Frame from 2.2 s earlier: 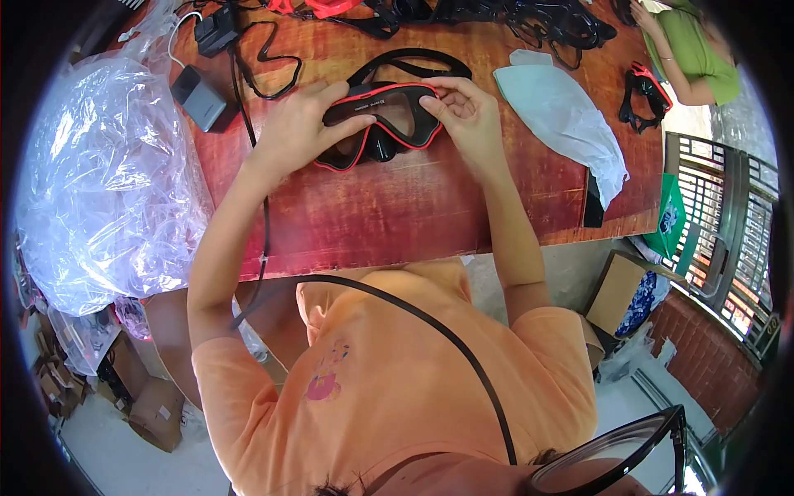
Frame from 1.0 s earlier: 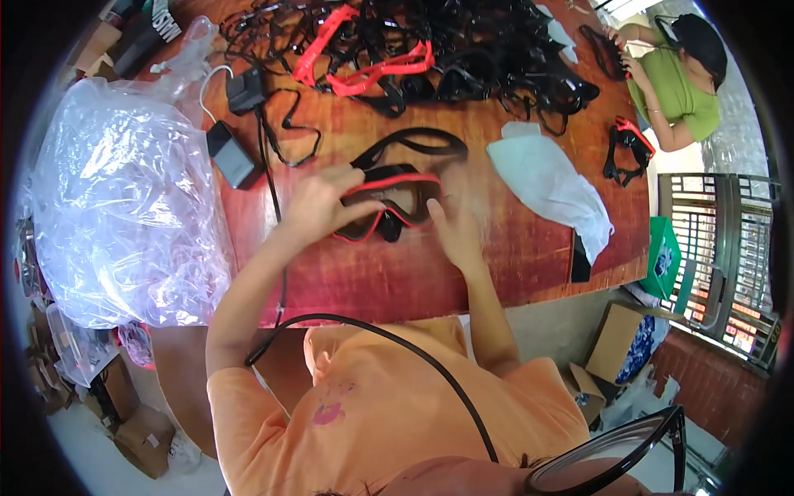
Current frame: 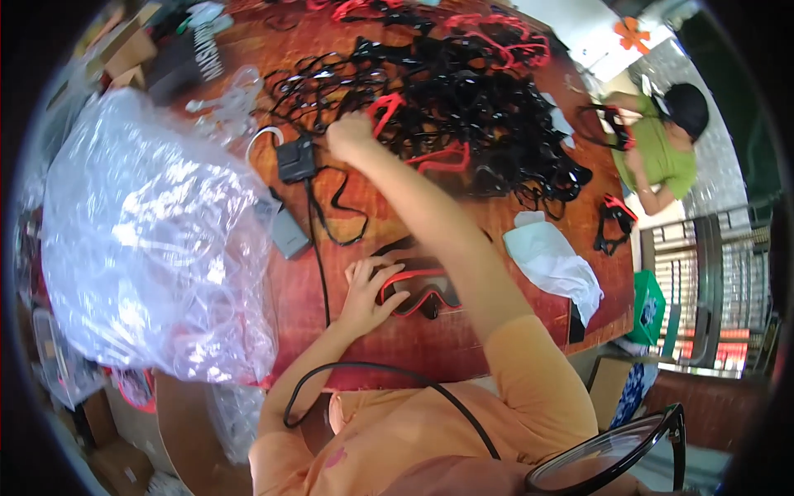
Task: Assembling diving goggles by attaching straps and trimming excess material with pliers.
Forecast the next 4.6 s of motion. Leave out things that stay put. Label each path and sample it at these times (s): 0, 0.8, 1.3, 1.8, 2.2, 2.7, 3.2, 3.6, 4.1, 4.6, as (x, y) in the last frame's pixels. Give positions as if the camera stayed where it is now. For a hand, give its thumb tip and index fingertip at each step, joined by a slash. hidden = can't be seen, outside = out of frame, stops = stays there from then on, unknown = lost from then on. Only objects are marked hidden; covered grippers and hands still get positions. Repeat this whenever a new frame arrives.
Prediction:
white cloth: (553, 263) (553, 263) (553, 263) (553, 263) (553, 263) (553, 263) (555, 265) (543, 277) (540, 286) (540, 286)
red goggle frame: (385, 114) (385, 114) (385, 114) (385, 114) (385, 114) (385, 114) (385, 114) (385, 114) (377, 131) (402, 142)
red goggle frame: (440, 159) (440, 159) (440, 159) (440, 159) (440, 159) (440, 159) (440, 159) (440, 159) (426, 146) (460, 122)
thin black lens retaining rim: (333, 122) (453, 323) (420, 295) (418, 298) (420, 299) hidden hidden hidden hidden hidden
left hand: (405, 296)/(399, 267) (397, 287)/(393, 256) (393, 290)/(391, 262) (395, 293)/(394, 271) (398, 295)/(399, 275) (391, 284)/(388, 258) (382, 274)/(378, 257) (385, 285)/(381, 270) (374, 303)/(370, 288) (376, 299)/(369, 283)
right hand: (328, 142)/(342, 134) (466, 296)/(463, 289) (434, 279)/(434, 266) (432, 280)/(433, 267) (431, 285)/(425, 268) (422, 279)/(423, 270) (545, 266)/(578, 252) (540, 278)/(551, 270) (413, 175)/(415, 158) (420, 170)/(430, 142)

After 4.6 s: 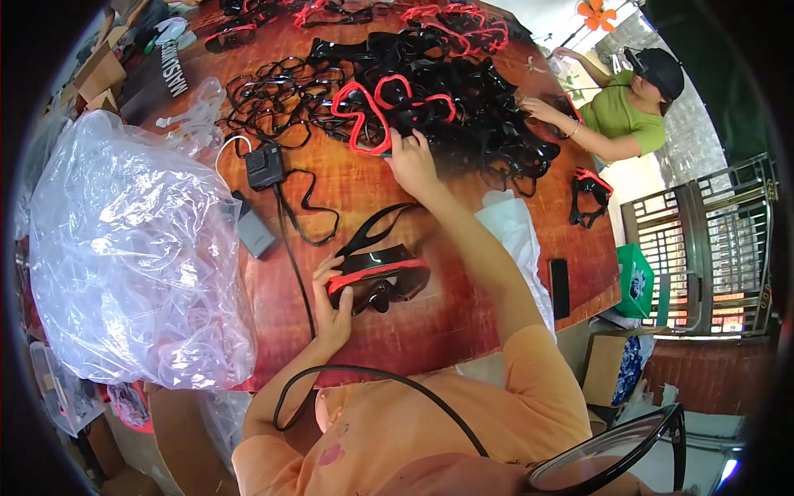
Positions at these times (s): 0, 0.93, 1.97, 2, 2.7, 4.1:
red and black diving goggles: (378, 278) (386, 281) (374, 293) (374, 293) (368, 292) (393, 277)
pliers with taped handles: hidden (471, 296) hidden hidden (382, 309) hidden
left hand: (349, 288)/(340, 272) (352, 285)/(345, 270) (366, 289)/(358, 275) (365, 289)/(358, 276) (371, 289)/(360, 278) (396, 279)/(396, 261)
right hand: (386, 159)/(393, 131) (461, 310)/(490, 279) (381, 288)/(379, 270) (383, 288)/(380, 269) (420, 365)/(410, 250) (412, 277)/(415, 260)

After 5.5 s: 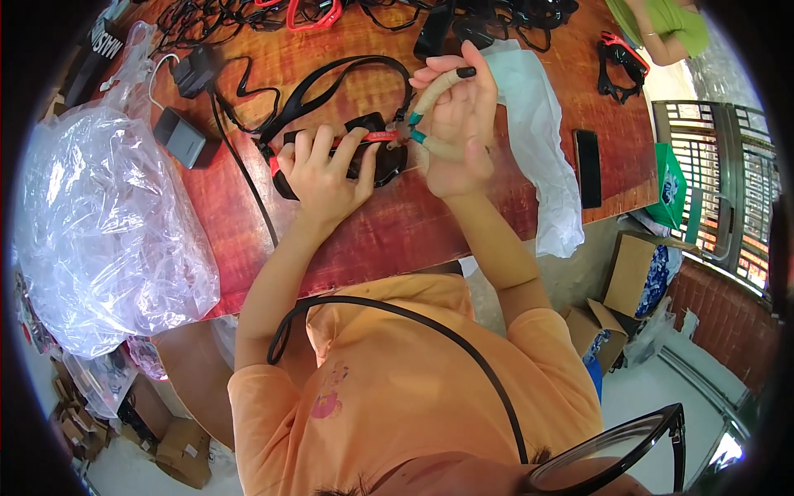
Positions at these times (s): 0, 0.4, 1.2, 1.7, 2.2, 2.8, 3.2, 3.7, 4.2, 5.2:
red and black diving goggles: (345, 155) (343, 155) (318, 156) (314, 177) (326, 184) (297, 179) (306, 184) (298, 186) (274, 180) (317, 187)
pliers with taped handles: (428, 122) (415, 115) (479, 152) (479, 152) (479, 152) (479, 152) (479, 152) (479, 152) (479, 152) (453, 137)
left hand: (373, 143)/(362, 129) (371, 145)/(361, 131) (329, 158)/(293, 148) (285, 164)/(252, 116) (311, 183)/(288, 147) (218, 200)/(199, 162) (230, 191)/(209, 156) (245, 196)/(213, 168) (286, 182)/(258, 165) (304, 200)/(288, 185)
right hand: (476, 139)/(471, 42) (447, 113)/(437, 42) (408, 167)/(441, 101) (357, 216)/(354, 165) (374, 219)/(368, 139) (366, 179)/(383, 134) (394, 183)/(403, 147) (395, 177)/(409, 128) (306, 182)/(280, 137) (421, 144)/(482, 91)

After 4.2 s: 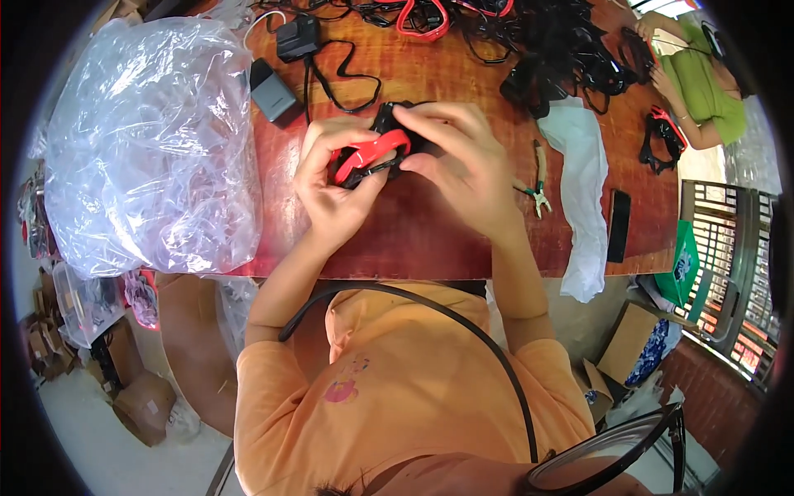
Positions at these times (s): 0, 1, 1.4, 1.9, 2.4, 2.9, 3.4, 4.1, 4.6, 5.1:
red and black diving goggles: (378, 151) (409, 172) (412, 176) (400, 172) (389, 172) (384, 174) (402, 175) stops
pliers with taped handles: (535, 184) (523, 167) (560, 200) (463, 205) (443, 187) (486, 152) (486, 152) (557, 183) (507, 171) (487, 167)
left hand: (381, 159)/(369, 133) (393, 181)/(385, 161) (408, 199)/(398, 173) (415, 196)/(400, 163) (403, 188)/(382, 159) (322, 176)/(320, 158) (399, 171)/(403, 150) (414, 183)/(413, 172) stops
right hand: (408, 163)/(403, 115) (488, 168)/(551, 136) (627, 213)/(587, 153) (483, 340)/(468, 154) (486, 333)/(479, 165) (434, 175)/(452, 140) (420, 173)/(420, 154) (555, 181)/(531, 128) (554, 190)/(504, 107) (501, 163)/(470, 110)

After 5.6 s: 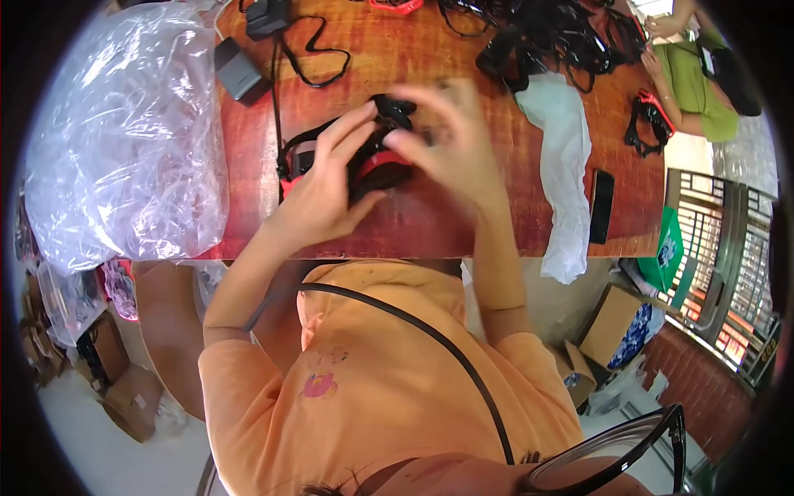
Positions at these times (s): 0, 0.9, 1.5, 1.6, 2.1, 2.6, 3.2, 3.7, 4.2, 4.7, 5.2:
red and black diving goggles: (360, 159) (349, 108) (350, 116) (350, 112) (372, 96) (369, 96) (361, 146) (367, 120) (308, 132) (302, 128) (309, 127)
pliers with taped handles: (439, 127) (417, 111) (469, 130) (476, 133) (509, 148) (509, 148) (509, 148) (478, 166) (548, 188) (463, 196) (447, 156)
left hand: (376, 187)/(376, 122) (343, 107)/(322, 85) (339, 76)/(344, 95) (342, 70)/(344, 94) (367, 67)/(352, 50) (362, 89)/(361, 70) (377, 148)/(383, 132) (359, 134)/(361, 136) (345, 193)/(273, 115) (342, 186)/(298, 119) (358, 183)/(343, 124)
right hand: (401, 139)/(417, 82) (374, 134)/(388, 127) (425, 139)/(462, 115) (451, 144)/(492, 110) (390, 99)/(389, 79) (382, 87)/(373, 68) (390, 147)/(380, 129) (463, 156)/(500, 113) (639, 210)/(625, 138) (543, 349)/(600, 88) (529, 334)/(555, 38)

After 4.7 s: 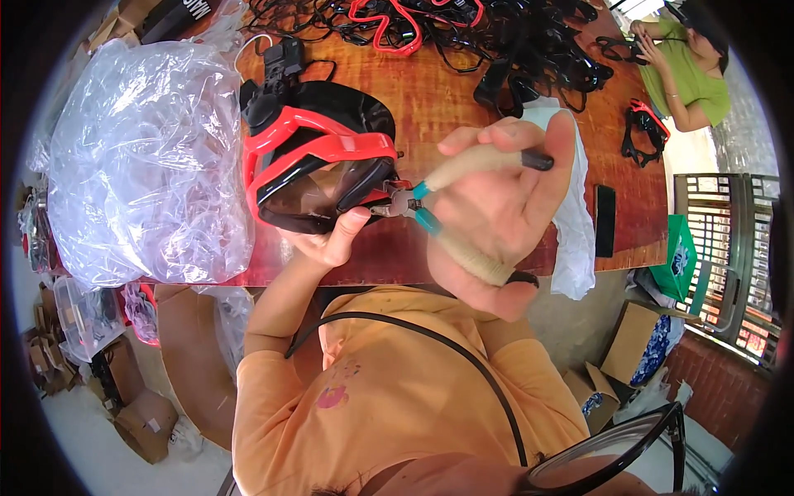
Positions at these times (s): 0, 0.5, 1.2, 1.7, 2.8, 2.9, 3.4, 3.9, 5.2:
red and black diving goggles: (323, 161) (328, 160) (335, 162) (344, 167) (381, 201) (384, 204) (389, 142) (346, 166) (369, 176)
pliers with taped handles: (453, 205) (439, 175) (460, 193) (439, 191) (431, 220) (431, 219) (533, 177) (374, 182) hidden
left hand: (358, 210)/(319, 154) (371, 207)/(357, 158) (383, 222)/(381, 170) (381, 210)/(340, 157) (384, 160)/(378, 193) (393, 165)/(384, 196) (398, 174)/(383, 154) (385, 193)/(369, 178) (344, 166)/(355, 169)
right hand: (535, 328)/(559, 103) (521, 318)/(519, 67) (525, 191)/(551, 88) (514, 289)/(494, 107) (467, 322)/(470, 153) (483, 330)/(480, 162) (525, 148)/(511, 78) (402, 131)/(374, 116) (474, 160)/(499, 124)

